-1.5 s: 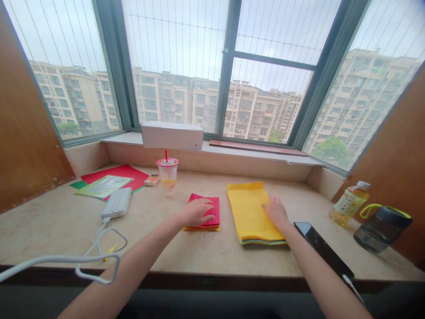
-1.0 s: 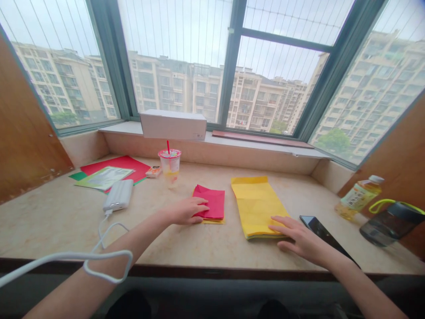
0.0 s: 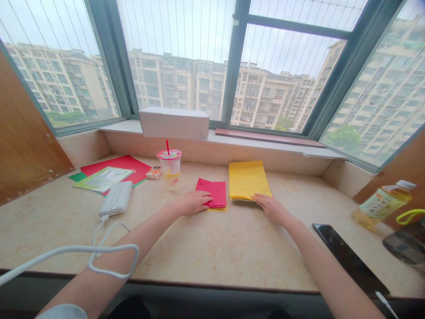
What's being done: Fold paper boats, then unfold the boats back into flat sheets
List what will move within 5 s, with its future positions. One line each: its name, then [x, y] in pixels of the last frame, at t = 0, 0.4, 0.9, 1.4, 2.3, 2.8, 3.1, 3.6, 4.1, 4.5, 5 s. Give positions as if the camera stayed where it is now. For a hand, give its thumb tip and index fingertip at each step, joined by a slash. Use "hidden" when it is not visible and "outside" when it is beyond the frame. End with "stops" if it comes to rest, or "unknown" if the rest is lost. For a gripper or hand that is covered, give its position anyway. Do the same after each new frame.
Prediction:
red square paper sheet: [212, 192] [211, 182] [209, 183] [208, 185] [217, 210] [226, 211] [230, 212] [227, 210] [228, 217] stops
stack of small red and yellow paper squares: [212, 196] [211, 186] stops
left hand: [208, 208]/[212, 202] [209, 195]/[213, 190] [211, 200]/[213, 200] [216, 201]/[216, 206] [216, 194]/[220, 187] [219, 194]/[224, 187] [218, 194]/[228, 192] [224, 202]/[225, 186] [226, 200]/[228, 208] [225, 199]/[220, 210] [227, 204]/[225, 208]
right hand: [258, 203]/[251, 198] [258, 202]/[253, 194] [224, 196]/[219, 192] [220, 190]/[220, 196] [234, 214]/[229, 213] [237, 198]/[236, 195] [240, 196]/[241, 195] [235, 203]/[233, 200] [234, 204]/[231, 202] [233, 203]/[236, 201] [233, 204]/[231, 203]

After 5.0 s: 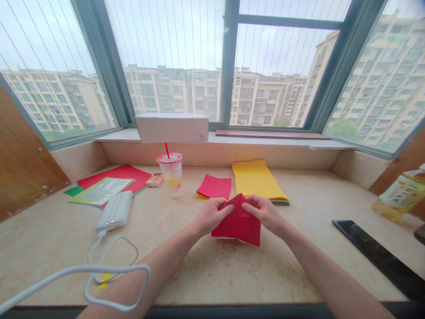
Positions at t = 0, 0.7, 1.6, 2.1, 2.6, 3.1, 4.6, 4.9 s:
red square paper sheet: [238, 221] [243, 226] [243, 230] [240, 224] [237, 234] [234, 229] [245, 208] [243, 207]
left hand: [236, 206]/[234, 211] [237, 204]/[234, 220] [241, 214]/[241, 221] [237, 210]/[235, 217] [241, 213]/[238, 218] [236, 207]/[234, 211] [229, 197]/[231, 202] [226, 192]/[230, 196]
right hand: [243, 206]/[240, 205] [242, 206]/[240, 207] [241, 213]/[239, 212] [240, 213]/[245, 216] [239, 212]/[241, 218] [239, 212]/[239, 214] [252, 194]/[248, 191] [254, 193]/[250, 189]

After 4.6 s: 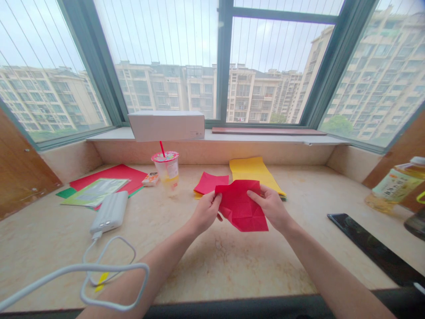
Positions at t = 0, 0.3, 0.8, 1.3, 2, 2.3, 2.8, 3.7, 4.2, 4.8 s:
red square paper sheet: [242, 205] [240, 204] [243, 207] [240, 203] [231, 193] [231, 195] [228, 195] [227, 202] [234, 204] [240, 204]
left hand: [226, 194]/[228, 199] [223, 190]/[227, 194] [220, 191]/[223, 199] [225, 199]/[223, 191] [229, 197]/[231, 199] [230, 198]/[230, 194] [227, 193]/[226, 189] [226, 194]/[231, 198] [230, 203]/[224, 187] [226, 197]/[228, 192]
right hand: [249, 191]/[245, 188] [251, 190]/[247, 186] [255, 193]/[249, 193] [252, 187]/[243, 188] [242, 198]/[243, 184] [240, 199]/[239, 194] [240, 200]/[240, 185] [246, 208]/[235, 209] [252, 206]/[245, 212] [256, 195]/[254, 200]

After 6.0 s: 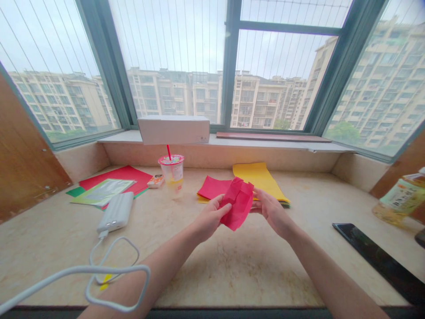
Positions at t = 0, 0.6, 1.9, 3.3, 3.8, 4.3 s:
red square paper sheet: [237, 203] [243, 223] [234, 229] [239, 224] [241, 225] [237, 228]
left hand: [235, 204]/[237, 198] [249, 229]/[248, 228] [238, 204]/[242, 207] [235, 203]/[238, 203] [243, 213]/[243, 210] [242, 213]/[237, 215]
right hand: [259, 189]/[246, 189] [243, 202]/[241, 206] [241, 209]/[237, 207] [247, 201]/[244, 200] [244, 202]/[243, 203] [243, 213]/[239, 213]

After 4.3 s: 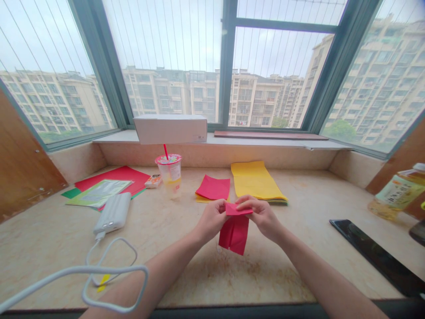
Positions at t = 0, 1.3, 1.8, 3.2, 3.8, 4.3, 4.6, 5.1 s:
red square paper sheet: [235, 227] [230, 209] [236, 209] [241, 194] [240, 192] stops
left hand: [241, 211]/[235, 214] [230, 199]/[227, 195] [237, 206]/[233, 208] [234, 205]/[229, 201] [231, 204]/[233, 205] [226, 204]/[231, 203] [226, 205]/[233, 196] [230, 206]/[235, 203]
right hand: [241, 211]/[237, 212] [240, 222]/[227, 216] [240, 215]/[239, 212] [245, 199]/[253, 183] [243, 203]/[256, 179] [243, 206]/[256, 182] [244, 207]/[247, 199] [244, 207]/[240, 205]

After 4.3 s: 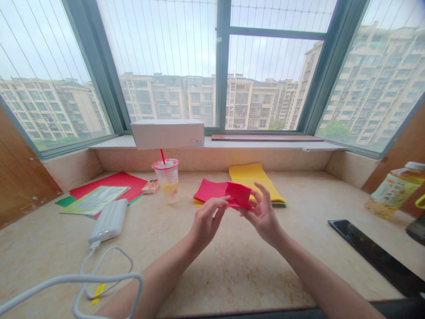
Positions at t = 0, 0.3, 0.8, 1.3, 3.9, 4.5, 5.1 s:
red square paper sheet: [238, 196] [237, 194] [237, 194] [235, 197] [242, 199] [236, 207] [238, 209]
left hand: [224, 208]/[229, 207] [224, 209]/[231, 200] [228, 209]/[233, 207] [231, 207]/[224, 190] outside/[246, 299] [241, 205]/[237, 200] [242, 211]/[240, 204]
right hand: [241, 209]/[253, 184] [242, 210]/[244, 202] [242, 210]/[238, 208] [241, 206]/[247, 185] [246, 196]/[249, 189] [238, 207]/[237, 197] [250, 197]/[246, 190]

